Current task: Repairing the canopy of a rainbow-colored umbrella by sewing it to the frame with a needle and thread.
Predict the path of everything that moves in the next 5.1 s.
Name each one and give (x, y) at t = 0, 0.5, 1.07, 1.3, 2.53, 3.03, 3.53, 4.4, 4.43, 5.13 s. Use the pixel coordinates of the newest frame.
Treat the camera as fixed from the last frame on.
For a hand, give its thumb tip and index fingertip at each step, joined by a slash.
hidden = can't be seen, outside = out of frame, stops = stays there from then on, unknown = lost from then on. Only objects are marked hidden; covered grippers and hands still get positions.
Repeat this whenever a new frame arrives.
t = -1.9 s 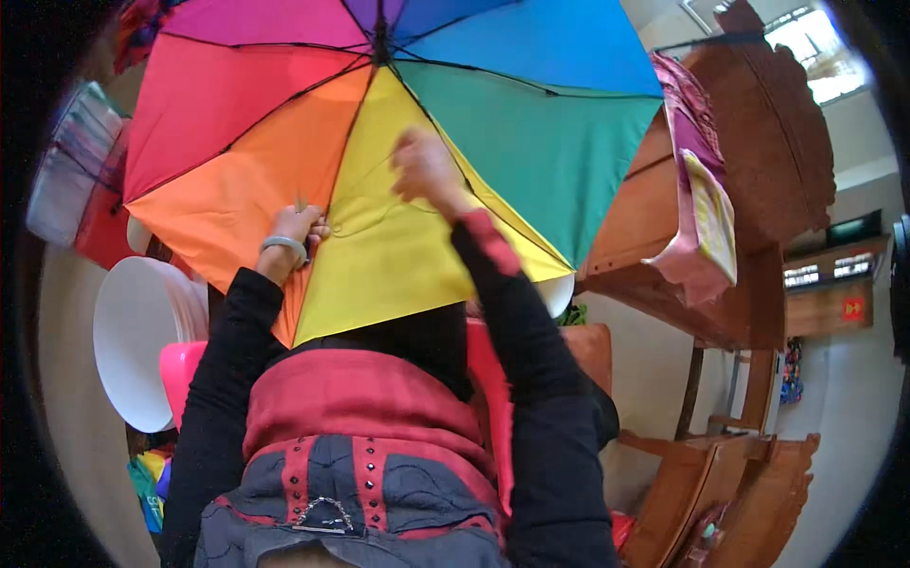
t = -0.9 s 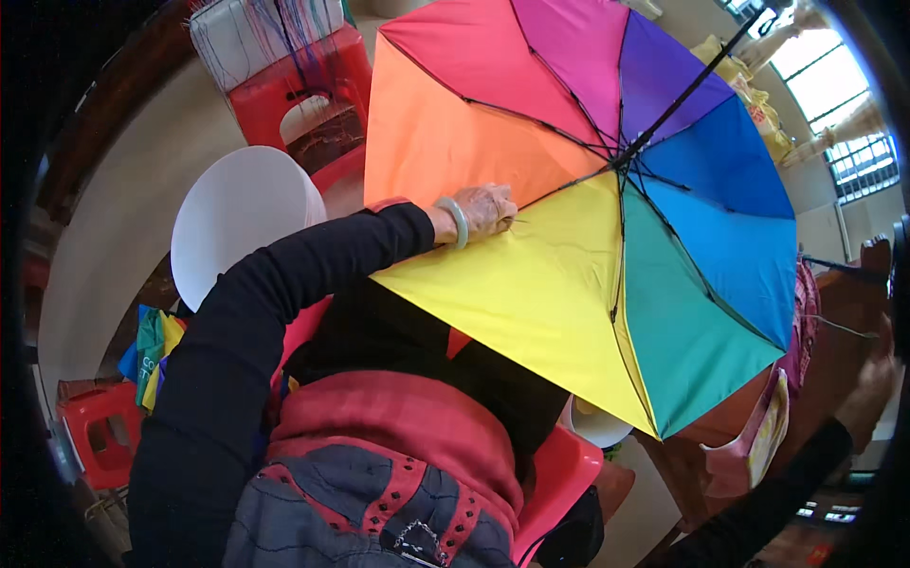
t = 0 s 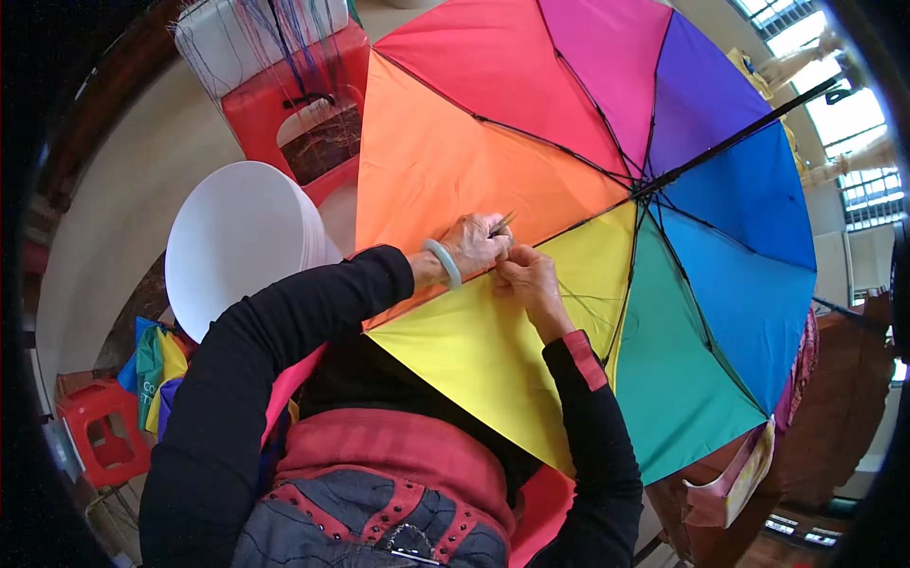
small metal thread snips: (500, 224) (517, 238) (505, 239) (500, 235) (488, 208) (494, 218) (502, 236) (498, 249) (490, 248) (495, 262)
sewing needle with thread: (506, 256) (777, 331) (517, 257) (562, 262) (499, 243) (815, 272) (846, 431) (698, 337) (654, 318) (511, 263)
left hand: (506, 240)/(501, 242) (499, 251)/(492, 255) (491, 253)/(481, 255) (489, 255)/(480, 257) (501, 231)/(493, 234) (493, 240)/(486, 243) (496, 253)/(493, 258) (479, 258)/(472, 252) (477, 258)/(470, 251) (488, 269)/(474, 258)
right hand: (499, 264)/(501, 261) (775, 312)/(777, 307) (514, 270)/(521, 267) (559, 272)/(565, 272) (491, 255)/(494, 252) (812, 277)/(805, 280) (844, 454)/(855, 444) (720, 367)/(718, 365) (673, 348)/(675, 351) (512, 266)/(515, 268)

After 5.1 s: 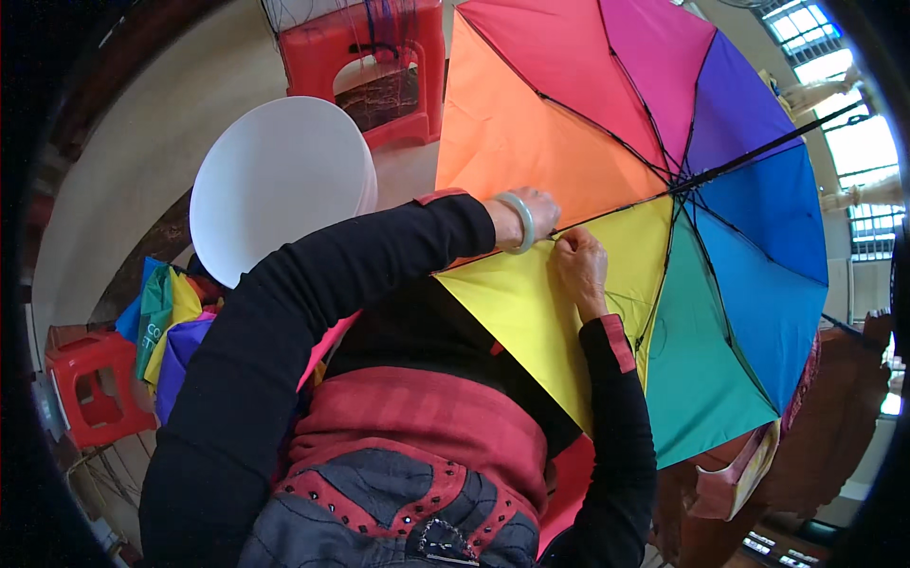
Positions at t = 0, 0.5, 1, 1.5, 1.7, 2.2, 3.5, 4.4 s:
small metal thread snips: (550, 233) (538, 218) (525, 204) (543, 208) (556, 229) (562, 231) (547, 231) (544, 232)
sewing needle with thread: (562, 237) (570, 243) (843, 491) (697, 395) (678, 391) (695, 407) (561, 254) (560, 253)
left hand: (543, 239)/(530, 227) (537, 233)/(532, 226) (505, 208)/(501, 197) (533, 214)/(525, 203) (545, 236)/(535, 229) (553, 239)/(543, 237) (552, 251)/(544, 261) (554, 252)/(546, 260)

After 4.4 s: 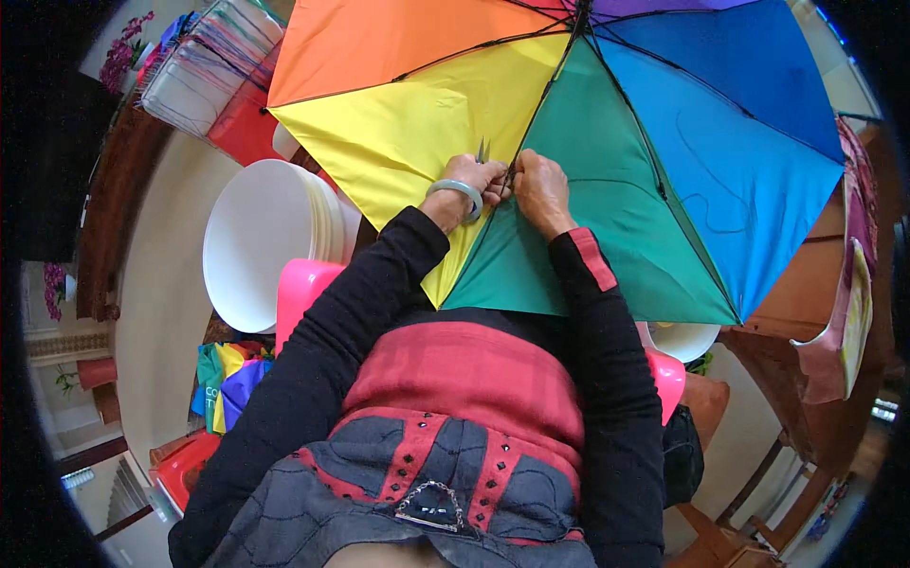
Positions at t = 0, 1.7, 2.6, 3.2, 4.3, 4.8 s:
left hand: (503, 166)/(502, 178) (517, 171)/(505, 184) (502, 166)/(501, 179) (503, 164)/(502, 174) (493, 167)/(497, 177) (486, 159)/(494, 175)

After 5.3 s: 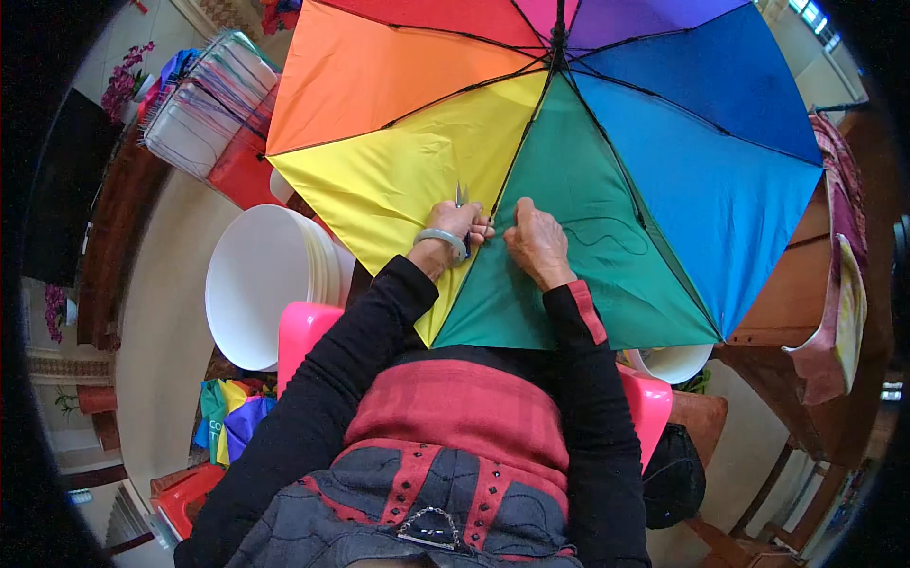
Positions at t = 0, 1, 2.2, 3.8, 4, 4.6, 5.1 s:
small metal thread snips: (461, 196) (476, 196) (456, 135) (455, 147) (448, 154) (466, 165) (435, 131)
sewing needle with thread: (509, 220) (545, 186) (693, 55) (684, 89) (786, 139) (845, 194) (509, 144)
left hand: (478, 204)/(481, 216) (498, 205)/(494, 218) (478, 161)/(476, 164) (454, 162)/(452, 166) (451, 171)/(449, 178) (455, 176)/(447, 177) (450, 147)/(451, 153)
right hand: (513, 227)/(525, 219) (548, 198)/(547, 198) (711, 71)/(699, 72) (693, 85)/(691, 83) (794, 143)/(793, 142) (854, 203)/(853, 193) (527, 160)/(516, 150)

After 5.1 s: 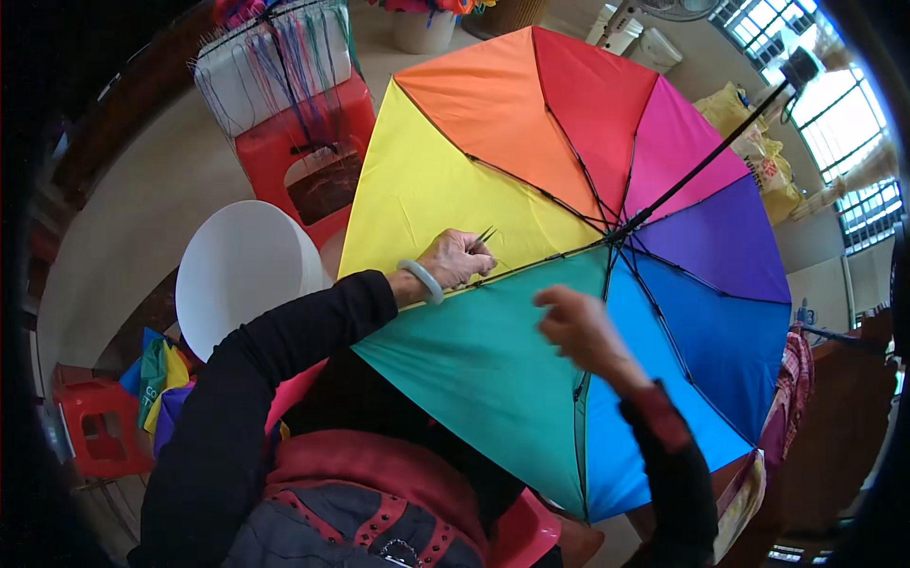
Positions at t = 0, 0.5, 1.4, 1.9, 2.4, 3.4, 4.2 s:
small metal thread snips: (481, 240) (473, 239) (487, 267) (475, 269) (484, 279) (500, 298) (515, 323)
sewing needle with thread: (540, 297) (541, 251) (821, 372) (842, 417) (855, 442) (676, 463) (638, 466)
left hand: (487, 264)/(484, 268) (479, 259)/(475, 264) (483, 287)/(480, 285) (467, 281)/(461, 278) (469, 286)/(465, 286) (493, 314)/(478, 299) (500, 324)/(495, 323)
right hand: (548, 322)/(543, 305) (555, 246)/(549, 246) (827, 381)/(827, 368) (849, 425)/(852, 411) unknown

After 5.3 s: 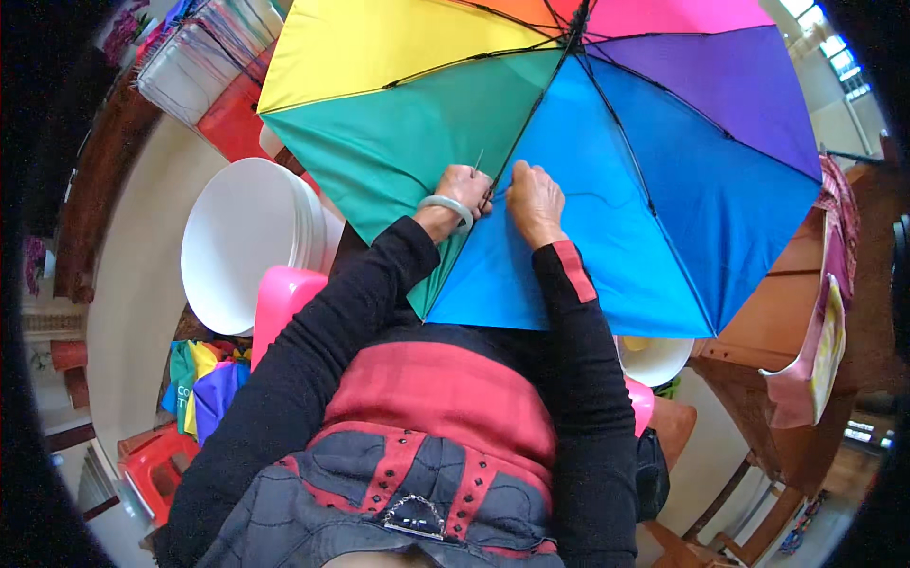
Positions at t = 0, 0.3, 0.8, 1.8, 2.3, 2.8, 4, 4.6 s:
rainbow-colored umbrella: (572, 50) (569, 55) (570, 52) (572, 52) (573, 50) (533, 55) (569, 50) (570, 53)
small metal thread snips: (476, 165) (470, 164) (467, 165) (463, 163) (475, 161) (468, 172) (466, 167) (455, 164)
sewing needle with thread: (506, 180) (496, 186) (502, 179) (497, 183) (778, 154) (872, 309) (496, 194) (505, 206)
right hand: (521, 180)/(521, 181) (507, 187)/(508, 189) (512, 181)/(512, 182) (507, 185)/(502, 187) (793, 168)/(776, 161) (882, 320)/(884, 316) (504, 194)/(509, 192) (513, 207)/(523, 197)

